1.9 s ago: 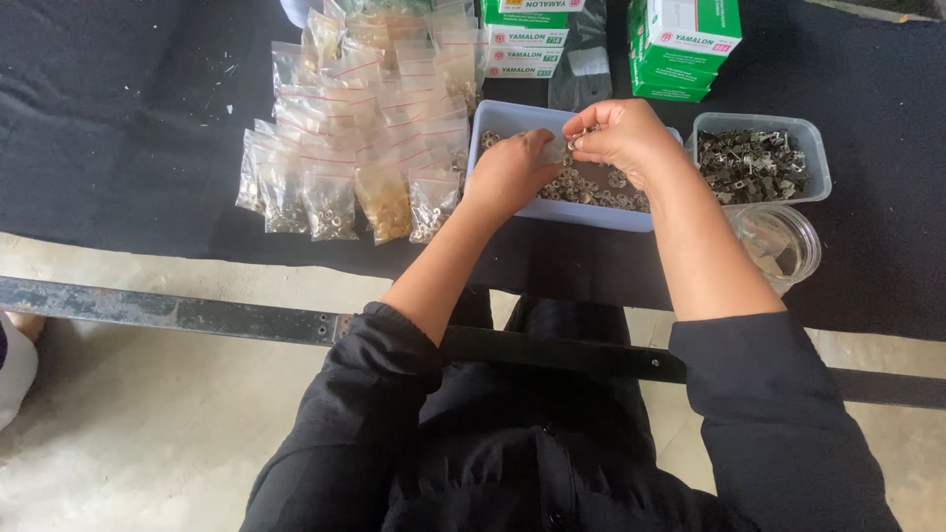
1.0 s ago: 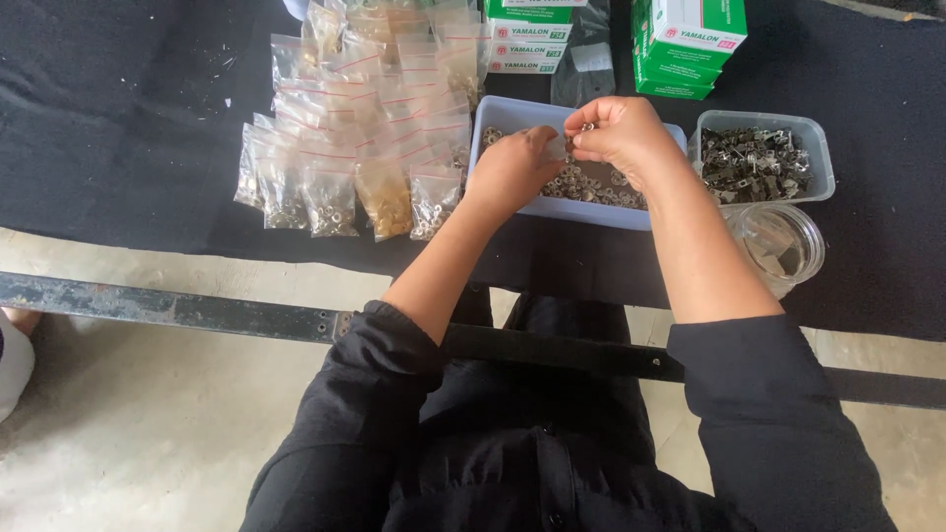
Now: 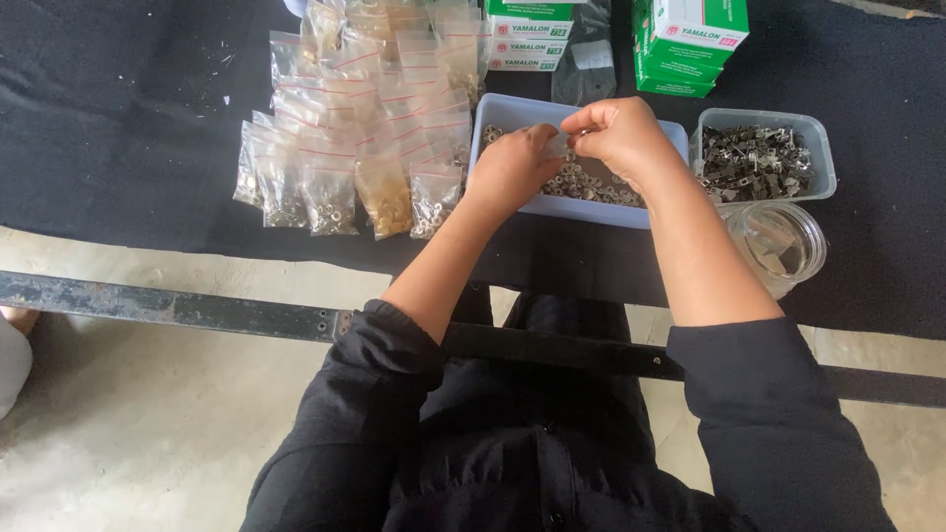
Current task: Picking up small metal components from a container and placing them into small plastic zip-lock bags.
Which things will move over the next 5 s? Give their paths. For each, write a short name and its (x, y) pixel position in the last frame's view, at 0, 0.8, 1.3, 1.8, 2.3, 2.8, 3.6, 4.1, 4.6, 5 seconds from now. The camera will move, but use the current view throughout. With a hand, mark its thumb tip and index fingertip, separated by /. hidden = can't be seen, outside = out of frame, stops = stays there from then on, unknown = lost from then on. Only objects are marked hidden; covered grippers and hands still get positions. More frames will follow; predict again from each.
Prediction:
small clear zip-lock bag: (556, 145) (558, 143) (559, 145) (538, 131) (591, 191) (588, 237) (573, 302) (505, 221) (492, 41) (478, 65)
left hand: (557, 162)/(551, 142) (559, 162)/(549, 141) (559, 162)/(551, 138) (552, 126)/(550, 99) (573, 131)/(598, 109) (611, 299)/(622, 266) (562, 339)/(567, 322) (509, 198)/(510, 222) (496, 13)/(505, 15) (479, 56)/(471, 67)
right hand: (576, 144)/(563, 127) (574, 131)/(562, 123) (583, 87)/(561, 91) (585, 153)/(581, 138) (612, 145)/(606, 139) (612, 201)/(611, 202) (602, 276)/(601, 277) (605, 321)/(600, 307) stops

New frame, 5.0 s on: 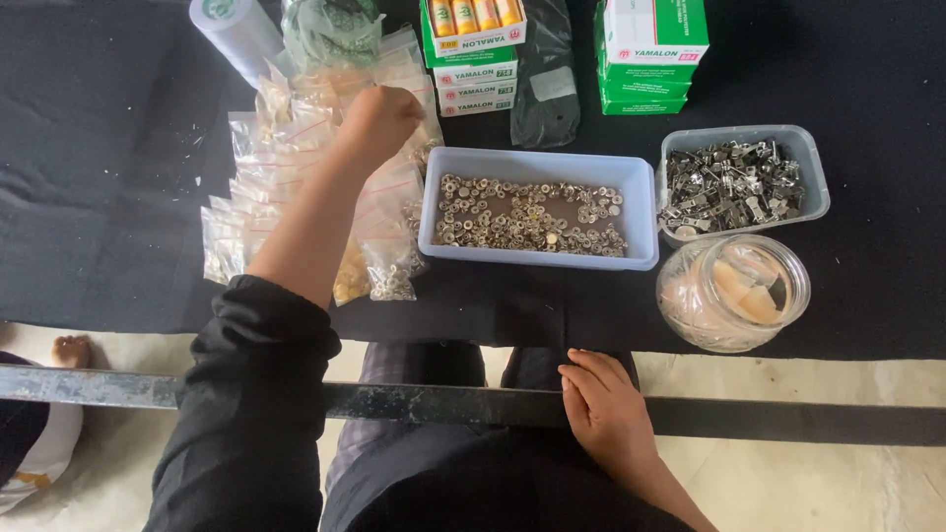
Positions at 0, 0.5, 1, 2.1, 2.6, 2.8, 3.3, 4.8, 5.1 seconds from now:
small clear zip-lock bag: hidden hidden hidden hidden (784, 262) (716, 316) (543, 382) (476, 459) (493, 475)
left hand: (420, 113)/(416, 123) (400, 154)/(400, 109) (411, 382)/(357, 321) (415, 363)/(374, 315) (416, 365)/(377, 313) (465, 382)/(418, 310) (523, 395)/(529, 383) (502, 509)/(544, 445) (498, 525)/(547, 467)
right hand: (567, 379)/(563, 367) (567, 380)/(562, 367) (832, 291)/(832, 296) (786, 282)/(786, 278) (827, 293)/(833, 289) (738, 352)/(742, 354) (592, 386)/(584, 371) (497, 514)/(493, 476) outside/(506, 499)

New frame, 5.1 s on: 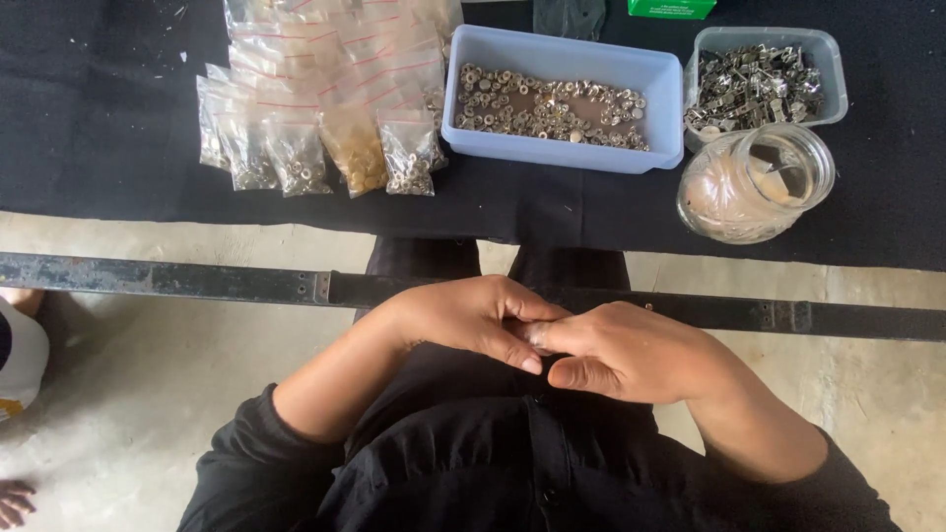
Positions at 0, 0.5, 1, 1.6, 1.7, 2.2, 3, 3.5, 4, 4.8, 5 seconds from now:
small clear zip-lock bag: (529, 334) (496, 269) (483, 271) (483, 274) (481, 274) (479, 277) (533, 52) (532, 81) (530, 87) (537, 83) (538, 82)
handful of small silver metal rings: hidden hidden hidden hidden (546, 124) (573, 130) (584, 126) (578, 91) (585, 79) (574, 70) (582, 70)
left hand: (536, 375)/(577, 331) (498, 276)/(525, 239) (481, 268)/(507, 242) (481, 272)/(507, 248) (481, 272)/(507, 248) (480, 272)/(503, 246) (551, 77)/(539, 29) (546, 102)/(541, 56) (544, 107)/(542, 65) stops
right hand: (539, 374)/(535, 363) (564, 147)/(545, 146) (471, 106)/(469, 100) (545, 140)/(534, 116) (544, 147)/(536, 125) (567, 146)/(561, 136) (569, 116)/(569, 105) (587, 69)/(578, 64) (582, 71)/(578, 53) (564, 68)/(562, 44) (564, 66)/(563, 42)

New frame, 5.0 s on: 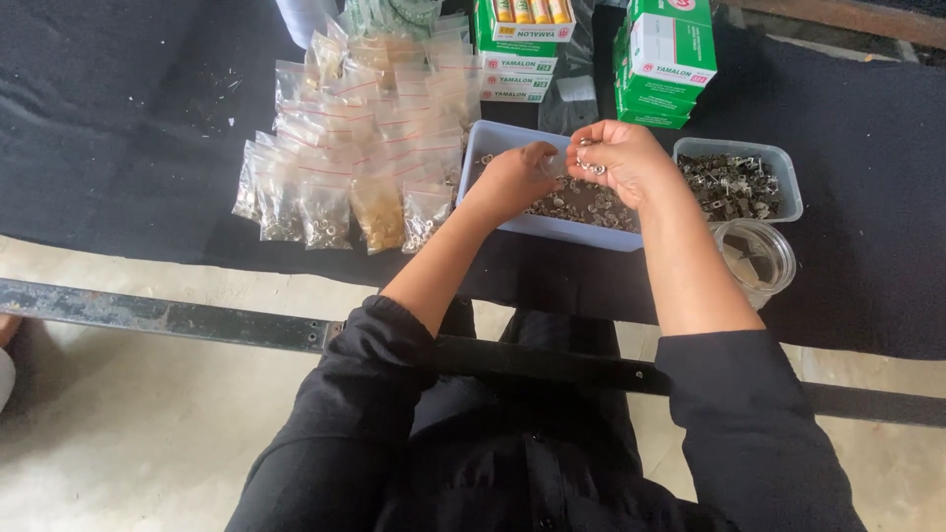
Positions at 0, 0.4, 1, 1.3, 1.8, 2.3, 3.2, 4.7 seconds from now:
small clear zip-lock bag: (551, 166) (551, 166) (552, 165) (551, 166) (551, 165) (551, 164) (550, 163) (541, 149)
left hand: (554, 186)/(553, 153) (553, 186)/(554, 154) (552, 184)/(554, 154) (553, 184)/(554, 155) (553, 185)/(554, 155) (552, 184)/(554, 155) (555, 185)/(555, 155) (551, 161)/(543, 131)
right hand: (575, 155)/(574, 137) (572, 158)/(568, 142) (568, 163)/(566, 144) (569, 155)/(568, 139) (573, 160)/(568, 143) (570, 162)/(564, 144) (568, 165)/(558, 139) (564, 208)/(550, 183)

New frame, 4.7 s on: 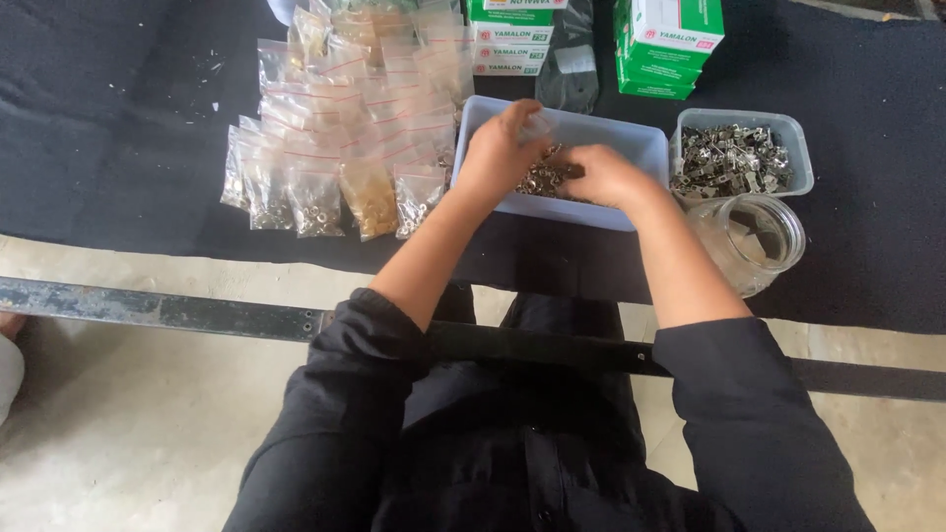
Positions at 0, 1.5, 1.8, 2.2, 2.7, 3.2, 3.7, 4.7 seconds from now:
handful of small silver metal rings: (569, 171) (576, 168) (570, 146) (563, 128) (555, 128) (550, 135) (546, 141) hidden
left hand: (546, 141)/(537, 109) (532, 156)/(527, 120) (534, 162)/(533, 127) stops
right hand: (561, 189)/(546, 164) (574, 164)/(571, 149) (573, 150)/(571, 128) (560, 136)/(559, 110) (552, 136)/(543, 119) stops

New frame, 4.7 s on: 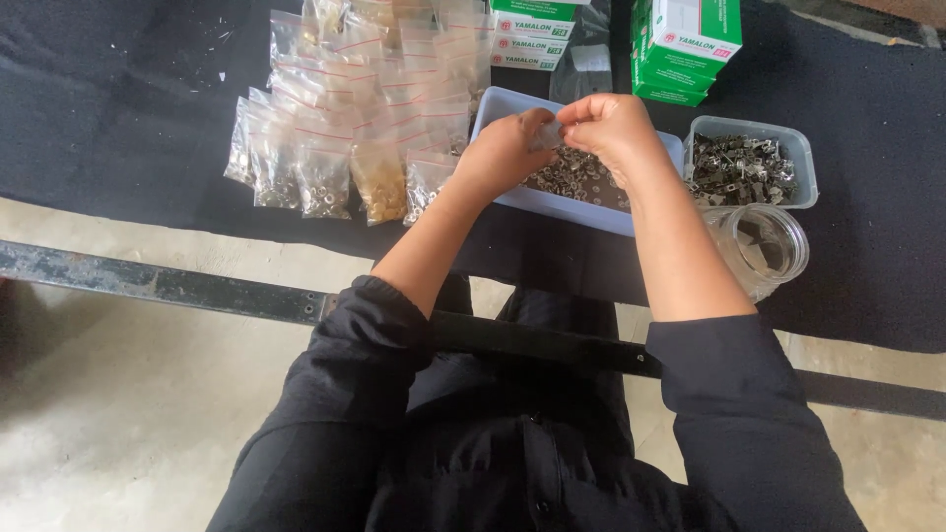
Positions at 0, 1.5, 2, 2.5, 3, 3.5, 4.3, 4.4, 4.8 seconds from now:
small clear zip-lock bag: (548, 134) (547, 136) (548, 130) (560, 245) (569, 272) (560, 265) (321, 214) (315, 203) (435, 89)
left hand: (552, 157)/(549, 122) (553, 156)/(550, 117) (535, 97)/(559, 69) (553, 259)/(581, 201) (574, 333)/(586, 307) (570, 321)/(575, 299) (306, 188)/(340, 197) (305, 174)/(330, 179) (440, 50)/(448, 55)
right hand: (565, 134)/(559, 119) (631, 74)/(579, 62) (646, 151)/(614, 134) (580, 228)/(588, 220) (598, 245)/(609, 243) (597, 245)/(582, 250) (580, 304)/(580, 292) stops

